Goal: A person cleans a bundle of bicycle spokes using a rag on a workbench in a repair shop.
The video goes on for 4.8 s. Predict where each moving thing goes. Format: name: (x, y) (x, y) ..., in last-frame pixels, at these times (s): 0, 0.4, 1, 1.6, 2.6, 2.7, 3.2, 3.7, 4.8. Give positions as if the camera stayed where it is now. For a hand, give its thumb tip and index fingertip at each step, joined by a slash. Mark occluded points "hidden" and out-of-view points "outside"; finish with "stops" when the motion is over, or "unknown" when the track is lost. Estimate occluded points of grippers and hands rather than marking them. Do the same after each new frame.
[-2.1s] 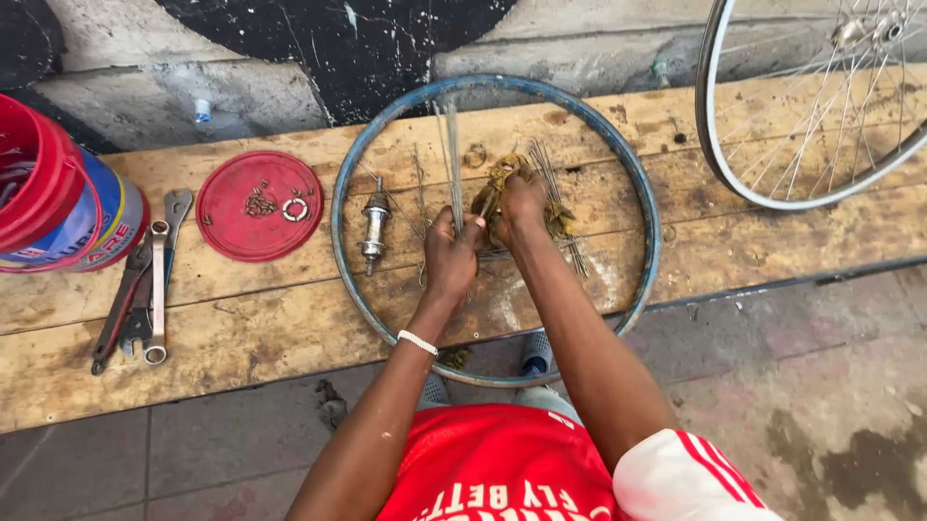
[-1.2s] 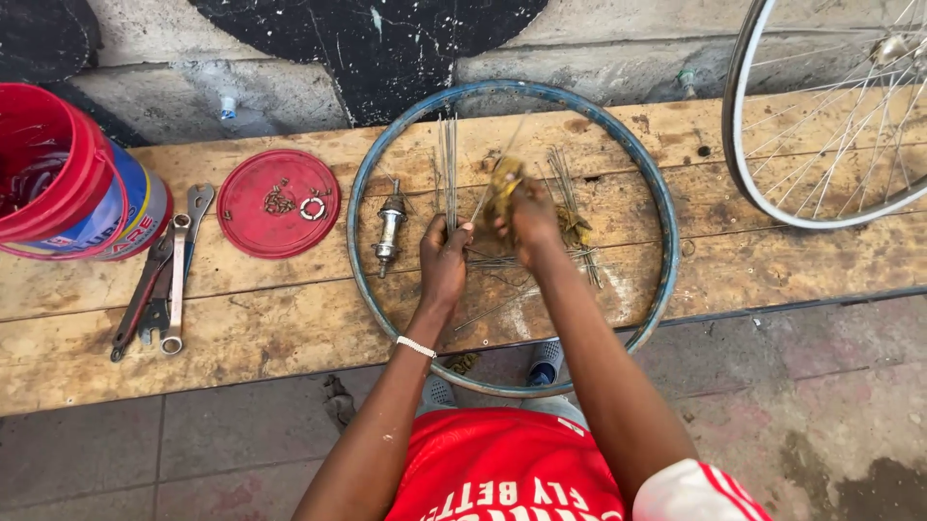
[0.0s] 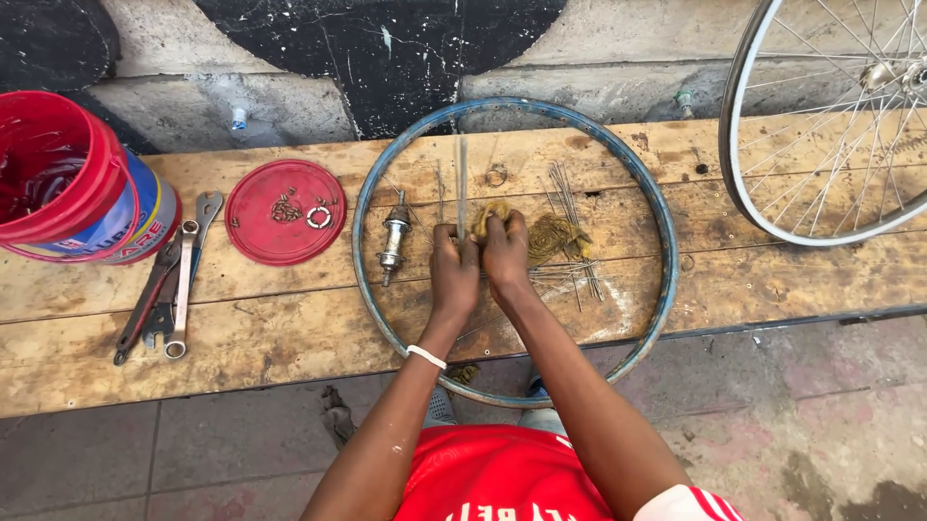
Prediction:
bundle of metal bicycle spokes: (462, 210) (460, 223) (474, 203) (463, 197) (434, 135) (442, 130) (434, 122) (406, 126) (461, 160)
dirty yellow-brown rag: (495, 221) (547, 203) (505, 194) (508, 206) (488, 241) (489, 231) (483, 231) (552, 245) (546, 218)
left hand: (474, 241)/(467, 236) (467, 255)/(465, 250) (489, 228)/(487, 228) (491, 224)/(482, 235) (457, 148)/(463, 153) (464, 154)/(469, 156) (454, 137)/(461, 141) (420, 118)/(438, 122) (452, 156)/(484, 187)
right hand: (492, 223)/(489, 217) (572, 168)/(568, 166) (514, 190)/(501, 184) (509, 206)/(500, 196) (496, 241)/(488, 245) (495, 225)/(485, 230) (492, 226)/(477, 227) (562, 244)/(549, 244) (556, 215)/(538, 209)

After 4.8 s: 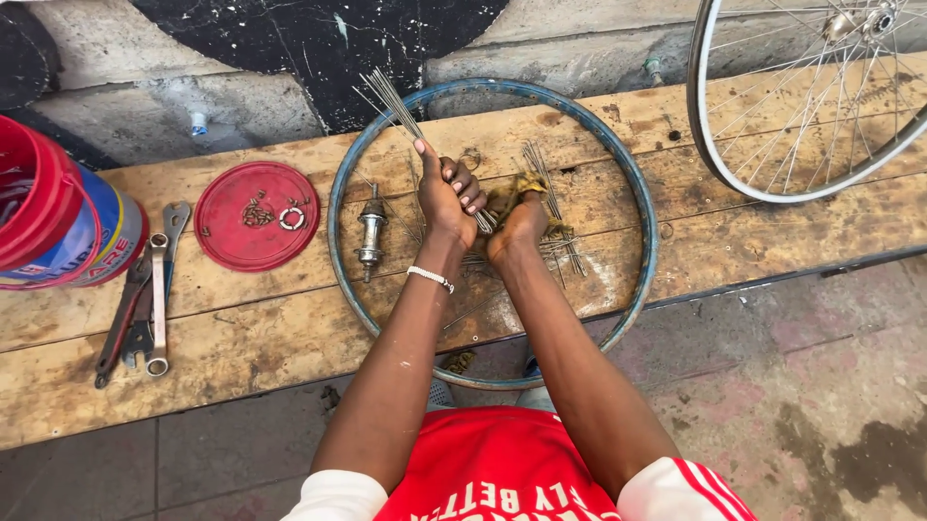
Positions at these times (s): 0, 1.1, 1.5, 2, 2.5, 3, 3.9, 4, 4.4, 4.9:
bundle of metal bicycle spokes: (424, 148) (454, 159) (446, 162) (386, 140) (451, 193) (436, 179) (439, 187) (439, 189) (437, 205) (440, 189)
dirty yellow-brown rag: (519, 200) (506, 228) (506, 228) (506, 228) (506, 228) (495, 226) (471, 184) (472, 182) (492, 177) (476, 195)
left hand: (414, 144)/(451, 174) (470, 156)/(483, 181) (461, 160)/(474, 187) (414, 150)/(429, 155) (467, 215)/(465, 208) (453, 202)/(451, 203) (461, 214)/(456, 220) (462, 216)/(458, 219) (462, 222)/(458, 228) (462, 203)/(463, 210)
right hand: (529, 196)/(510, 191) (551, 209)/(553, 213) (549, 178)/(548, 177) (519, 170)/(517, 171) (488, 176)/(490, 171) (509, 204)/(516, 192) (481, 151)/(482, 160) (491, 148)/(492, 158) (526, 141)/(504, 142) (462, 186)/(481, 178)

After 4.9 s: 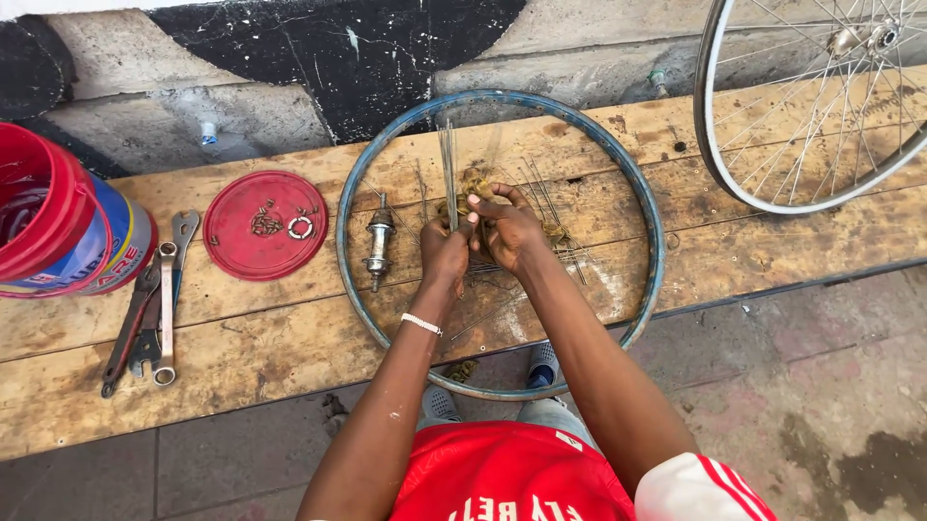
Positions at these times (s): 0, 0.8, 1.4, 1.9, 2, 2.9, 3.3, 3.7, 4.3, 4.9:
bundle of metal bicycle spokes: (452, 200) (453, 220) (419, 238) (450, 224) (432, 224) (418, 146) (422, 150) (411, 144) (411, 151) (404, 153)
dirty yellow-brown rag: (487, 205) (497, 186) (506, 191) (484, 194) (490, 193) (486, 241) (490, 251) (490, 245) (501, 250) (521, 245)
left hand: (474, 213)/(474, 220) (475, 238)/(471, 244) (440, 243)/(439, 253) (481, 219)/(474, 233) (458, 221)/(455, 229) (445, 156)/(449, 157) (455, 165)/(455, 168) (451, 164)/(450, 167) (446, 167)/(443, 168) (439, 156)/(436, 167)
right hand: (473, 196)/(491, 188) (506, 149)/(523, 150) (528, 150)/(531, 162) (484, 183)/(498, 181) (487, 182)/(503, 182) (479, 236)/(484, 240) (479, 241)/(488, 234) (489, 223)/(486, 227) (508, 222)/(510, 223) (531, 211)/(520, 216)

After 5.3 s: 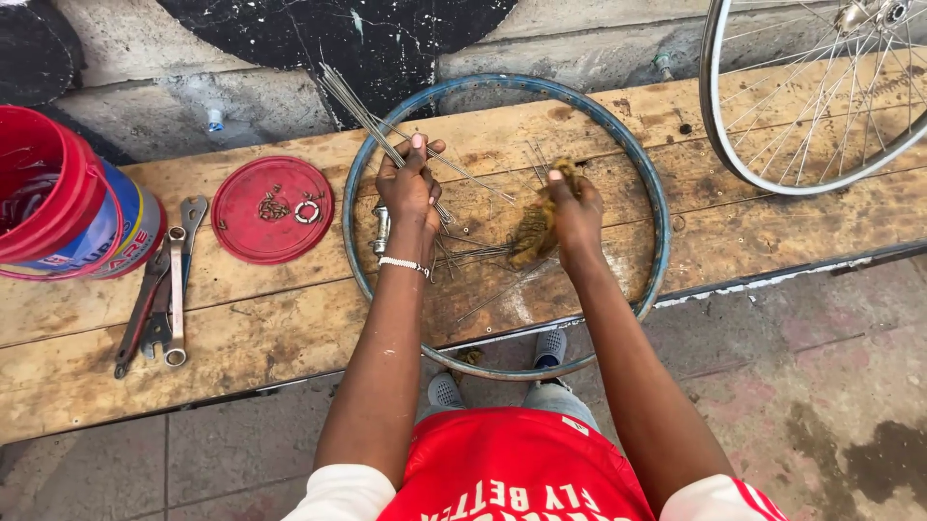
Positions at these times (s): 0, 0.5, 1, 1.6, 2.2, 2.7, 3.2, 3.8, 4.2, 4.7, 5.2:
bundle of metal bicycle spokes: (388, 149) (419, 155) (424, 152) (425, 150) (456, 168) (441, 160) (437, 154) (456, 165) (468, 174) (467, 164) (471, 164)
dirty yellow-brown rag: (539, 223) (511, 219) (551, 220) (524, 227) (524, 227) (524, 227) (524, 227) (524, 227) (524, 227) (527, 190) (495, 194)
left hand: (418, 137)/(421, 143) (422, 150)/(446, 148) (403, 140)/(437, 153) (438, 148)/(450, 175) (473, 165)/(477, 189) (459, 156)/(476, 174) (455, 162)/(471, 165) (477, 174)/(481, 184) (488, 195)/(487, 198) (496, 187)/(490, 188) (491, 196)/(492, 196)
right hand: (556, 176)/(555, 182) (498, 207)/(501, 202) (583, 195)/(580, 202) (516, 202)/(519, 189) (536, 208)/(555, 193) (548, 163)/(546, 159) (544, 152)/(531, 153) (545, 163)/(527, 171) (521, 208)/(526, 200) (537, 166)/(532, 173) (499, 166)/(502, 171)

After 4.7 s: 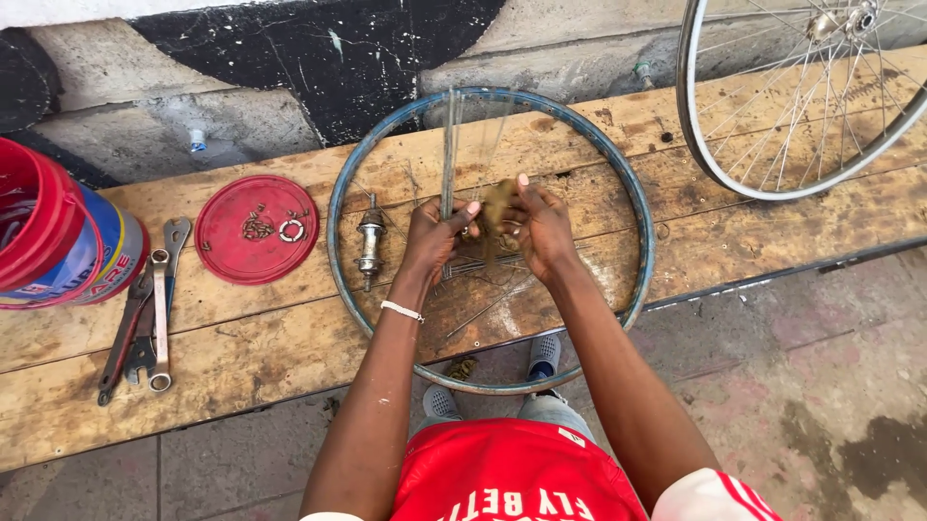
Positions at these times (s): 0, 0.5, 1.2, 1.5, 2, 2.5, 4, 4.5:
bundle of metal bicycle spokes: (448, 182) (452, 182) (446, 200) (421, 224) (429, 183) (430, 176) (421, 163) (431, 185)
dirty yellow-brown rag: (501, 214) (472, 216) (483, 176) (500, 177) (443, 197) (445, 209) (450, 188) (464, 181)
left hand: (477, 205)/(472, 206) (474, 213)/(474, 213) (473, 226)/(470, 227) (449, 253)/(446, 254) (449, 209)/(442, 203) (450, 207)/(445, 201) (452, 196)/(445, 198) (467, 215)/(462, 218)
right hand: (518, 182)/(512, 190) (481, 183)/(483, 187) (518, 146)/(517, 149) (552, 150)/(534, 147) (456, 186)/(450, 183) (454, 189)/(457, 191) (469, 155)/(462, 168) (482, 139)/(481, 158)

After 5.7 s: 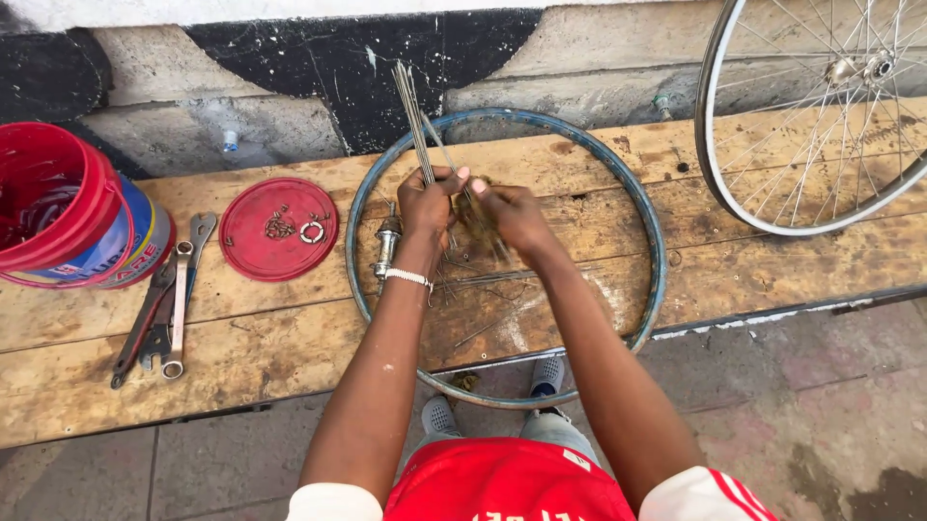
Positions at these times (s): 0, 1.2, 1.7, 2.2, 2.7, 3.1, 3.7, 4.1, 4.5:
bundle of metal bicycle spokes: (423, 152) (400, 137) (439, 148) (446, 176) (437, 193) (434, 191) (447, 201) (458, 209) (463, 212)
dirty yellow-brown rag: (477, 219) (486, 231) (489, 244) (499, 229) (513, 226) (518, 228) (527, 183) (514, 201) (514, 201)
left hand: (470, 173)/(456, 174) (430, 138)/(437, 146) (469, 157)/(466, 164) (474, 183)/(474, 188) (445, 180)/(462, 182) (431, 180)/(456, 185) (440, 190)/(462, 217) (452, 194)/(468, 220) (468, 198)/(479, 219)
right hand: (470, 194)/(464, 216) (522, 216)/(509, 225) (473, 220)/(477, 226) (523, 216)/(512, 227) (548, 216)/(534, 223) (550, 217)/(540, 221) (571, 154)/(564, 153) (550, 269)/(551, 258) (554, 274)/(559, 268)

